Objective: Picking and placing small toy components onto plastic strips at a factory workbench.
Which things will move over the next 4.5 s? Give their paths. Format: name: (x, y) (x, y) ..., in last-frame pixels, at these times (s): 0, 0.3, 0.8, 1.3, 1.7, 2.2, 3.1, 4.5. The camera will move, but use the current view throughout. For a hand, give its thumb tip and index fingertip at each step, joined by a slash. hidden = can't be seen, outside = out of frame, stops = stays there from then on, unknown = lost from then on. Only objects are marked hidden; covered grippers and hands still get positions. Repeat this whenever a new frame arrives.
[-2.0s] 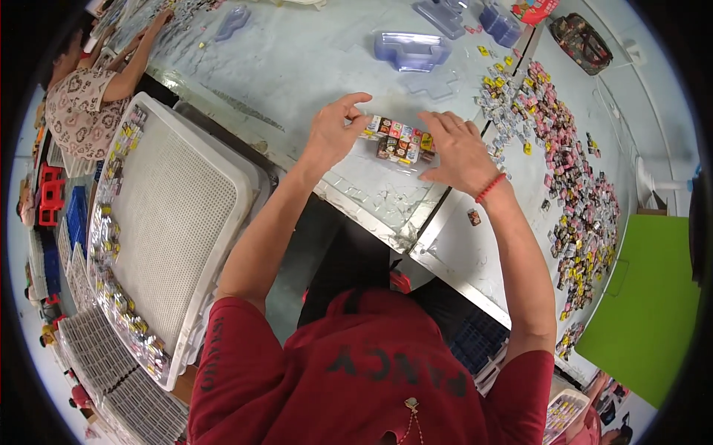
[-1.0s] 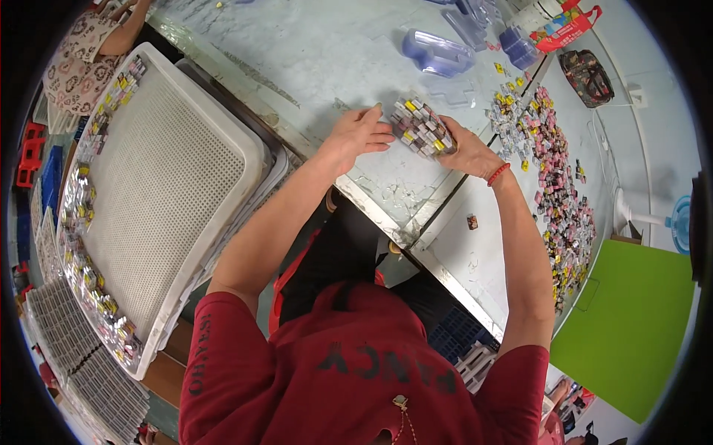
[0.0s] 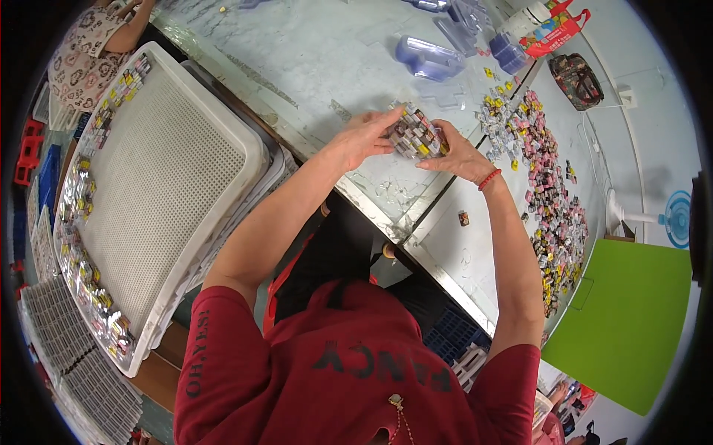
stack of filled blister trays: (414, 132) (416, 133) (415, 130) (399, 132) (380, 133) (147, 164) (100, 203) (100, 209)
single filled blister tray: hidden hidden hidden (448, 126) (439, 135) (429, 127) (432, 126) (412, 137)
left hand: (402, 108)/(387, 121) (404, 113)/(384, 121) (414, 125)/(397, 124) (388, 125)/(370, 119) (369, 126)/(354, 117) (140, 169)/(149, 158) (95, 209)/(97, 215) (444, 111)/(445, 100)
right hand: (417, 169)/(428, 125) (420, 171)/(428, 125) (423, 154)/(433, 128) (438, 149)/(457, 130) (440, 157)/(459, 132) (435, 153)/(453, 115) (437, 150)/(454, 117) (413, 189)/(433, 157)

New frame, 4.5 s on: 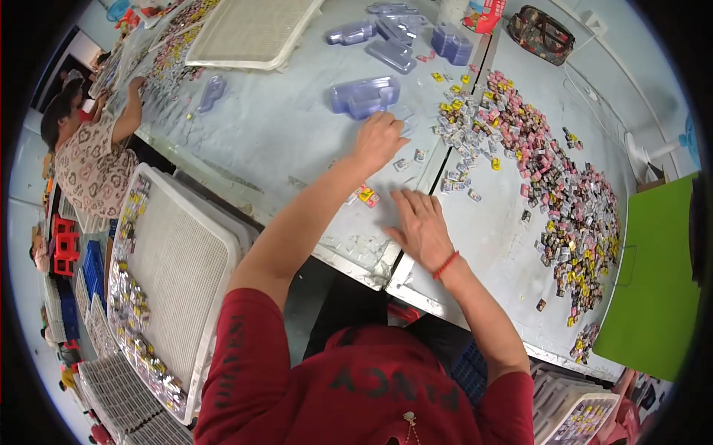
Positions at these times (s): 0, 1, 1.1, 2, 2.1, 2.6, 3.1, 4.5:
clear T-shaped blister tray: hidden (409, 110) (476, 150) (487, 273) stops
yellow toy piece: hidden hidden hidden hidden hidden (487, 204) (487, 204) (473, 225)
left hand: (402, 139)/(398, 128) (414, 116)/(407, 117) (451, 173)/(451, 166) (487, 175)/(494, 150) (487, 169)/(492, 148) (470, 183)/(476, 162) (447, 220)/(456, 212) (479, 215)/(481, 207)
right hand: (390, 230)/(397, 193) (428, 288)/(437, 270) (457, 282)/(468, 267) (496, 142)/(502, 123) (498, 155)/(501, 136) (503, 231)/(509, 209) (505, 241)/(514, 230) (510, 243)/(517, 233)

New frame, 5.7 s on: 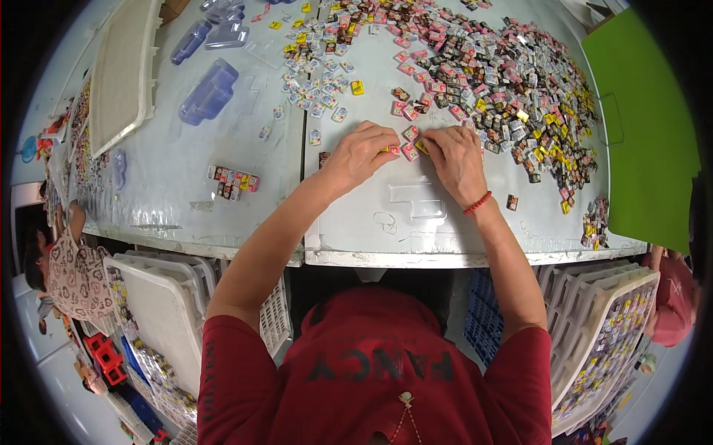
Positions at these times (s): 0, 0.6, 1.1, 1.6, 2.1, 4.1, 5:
yellow toy piece: (385, 148) hidden hidden hidden hidden (388, 183) (388, 183)
yellow toy piece: (421, 146) (422, 148) (427, 165) (431, 184) (420, 188) stops
pink toy piece: (394, 150) (402, 153) hidden hidden hidden (398, 185) (398, 185)
pink toy piece: (409, 151) (414, 156) (417, 162) (424, 201) (411, 185) stops
dark brown toy piece: hidden hidden hidden hidden hidden (439, 106) (470, 146)
left hand: (394, 159)/(397, 143) (405, 163)/(410, 139) (411, 166)/(414, 150) (417, 200)/(419, 185) (406, 198)/(409, 185) (414, 125)/(414, 108) (432, 160)/(435, 140)
right hand: (426, 144)/(426, 134) (426, 152)/(423, 138) (427, 153)/(423, 137) (436, 188)/(435, 171) (420, 200)/(422, 188) (443, 112)/(444, 99) (482, 143)/(459, 142)

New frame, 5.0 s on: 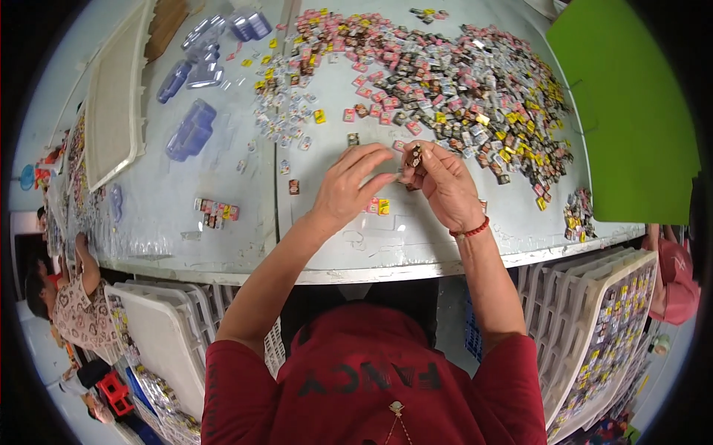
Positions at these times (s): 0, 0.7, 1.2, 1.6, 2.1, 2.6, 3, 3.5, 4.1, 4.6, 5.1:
dark brown toy piece: (414, 156) (580, 200) hidden hidden hidden hidden hidden hidden hidden hidden hidden
black toy piece: (353, 139) (353, 139) (347, 145) (336, 128) (345, 118) (338, 125) (340, 144) (387, 204) stops
black toy piece: hidden hidden (387, 120) (392, 125) (392, 132) (402, 134) (424, 204) (402, 210) (392, 205) stops
left hand: (383, 176)/(381, 157) (334, 163)/(332, 155) (350, 151)/(348, 139) (351, 136)/(344, 125) (357, 123)/(351, 108) (353, 129)/(347, 119) (342, 152)/(339, 145) (384, 213)/(385, 203) (370, 217)/(380, 200) (374, 214)/(371, 206) (374, 217)/(375, 210)
right hand: (425, 151)/(404, 154) (578, 192)/(578, 182) (389, 124)/(391, 115) (395, 132)/(392, 116) (396, 134)/(393, 121) (407, 143)/(403, 128) (425, 210)/(428, 198) (405, 216)/(407, 203) (396, 214)/(398, 206) stops

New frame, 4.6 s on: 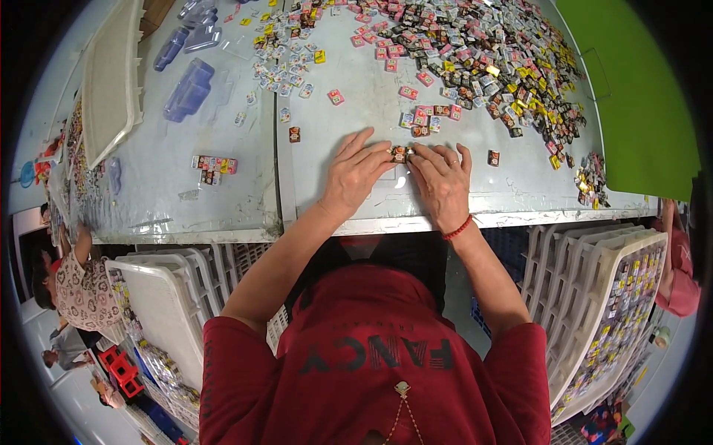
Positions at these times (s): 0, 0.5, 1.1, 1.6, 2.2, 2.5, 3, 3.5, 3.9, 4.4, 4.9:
yellow toy piece: (391, 154) (391, 154) (391, 154) (375, 154) stops
pale blue toy piece: hidden hidden hidden hidden hidden hidden hidden (307, 90) (307, 90) (308, 91) (326, 93)
left hand: (389, 163)/(386, 153) (388, 166)/(390, 158) (380, 167)/(384, 144) (377, 164)/(374, 132) (379, 163)/(380, 144) (383, 174)/(386, 144) (388, 199)/(382, 141) (352, 169)/(348, 142) (323, 140)/(323, 126) (309, 110)/(306, 99) (326, 104)/(325, 86)
right hand: (415, 165)/(415, 157) (415, 165)/(413, 156) (398, 177)/(391, 146) (395, 180)/(387, 154) (393, 186)/(391, 154) (388, 196)/(393, 150) (399, 188)/(415, 137) (415, 192)/(421, 150) (369, 118)/(359, 104) (353, 106)/(348, 93) (356, 104)/(353, 90)

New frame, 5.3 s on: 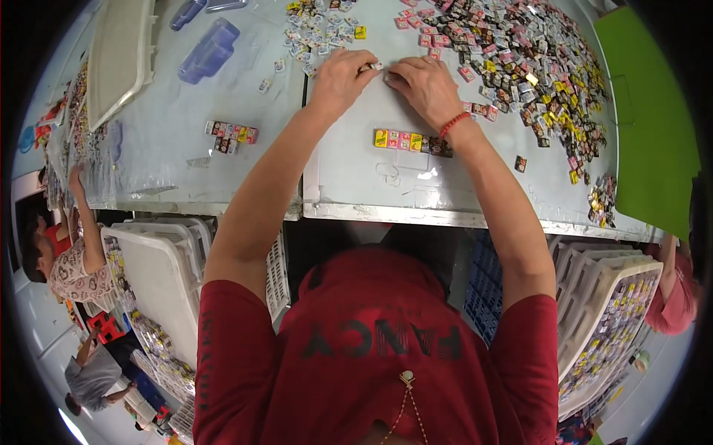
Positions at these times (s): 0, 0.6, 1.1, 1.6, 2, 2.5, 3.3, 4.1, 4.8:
clear T-shaped blister tray: (413, 146) (413, 146) (413, 146) (413, 146) (416, 145) (421, 146) (421, 146) (421, 146) (366, 127)
yellow toy piece: (381, 138) (381, 138) (381, 138) (381, 138) (384, 138) hidden hidden hidden (324, 119)
yellow toy piece: (416, 141) (416, 141) (416, 141) (416, 141) (419, 140) (418, 137) (418, 137) (418, 137) (363, 121)
pink toy piece: (393, 139) hidden hidden hidden (396, 138) hidden hidden hidden (337, 120)
pink toy piece: (404, 140) (404, 140) (404, 140) (404, 140) (407, 139) hidden hidden (407, 140) (351, 120)
black toy piece: (435, 145) hidden hidden hidden (439, 142) (439, 143) (439, 143) (439, 143) (387, 127)
black toy piece: (446, 149) (446, 149) (446, 149) (446, 149) (450, 145) (450, 145) (450, 145) (450, 145) (401, 131)
pink toy piece: (388, 76) (423, 162) (425, 161) (427, 159) (429, 158) (429, 158) (430, 158) (428, 161) (373, 143)
dark brown toy piece: (365, 68) hidden hidden hidden (405, 155) hidden hidden (407, 158) (350, 140)
pale blue toy piece: (377, 67) (415, 160) (416, 159) (418, 157) (418, 156) (417, 155) (417, 155) (417, 155) (362, 141)
left hand: (377, 75)/(373, 64) (403, 170)/(408, 159) (406, 202)/(412, 158) (405, 204)/(408, 155) (371, 141)/(365, 120) (410, 163)/(418, 137) (412, 163)/(417, 135) (401, 151)/(404, 124) (315, 116)/(315, 104)
right hand: (397, 82)/(395, 70) (427, 171)/(427, 159) (427, 176)/(425, 160) (428, 178)/(431, 156) (458, 150)/(467, 129) (429, 162)/(434, 151) (434, 163)/(437, 158) (468, 151)/(473, 142) (414, 133)/(415, 126)

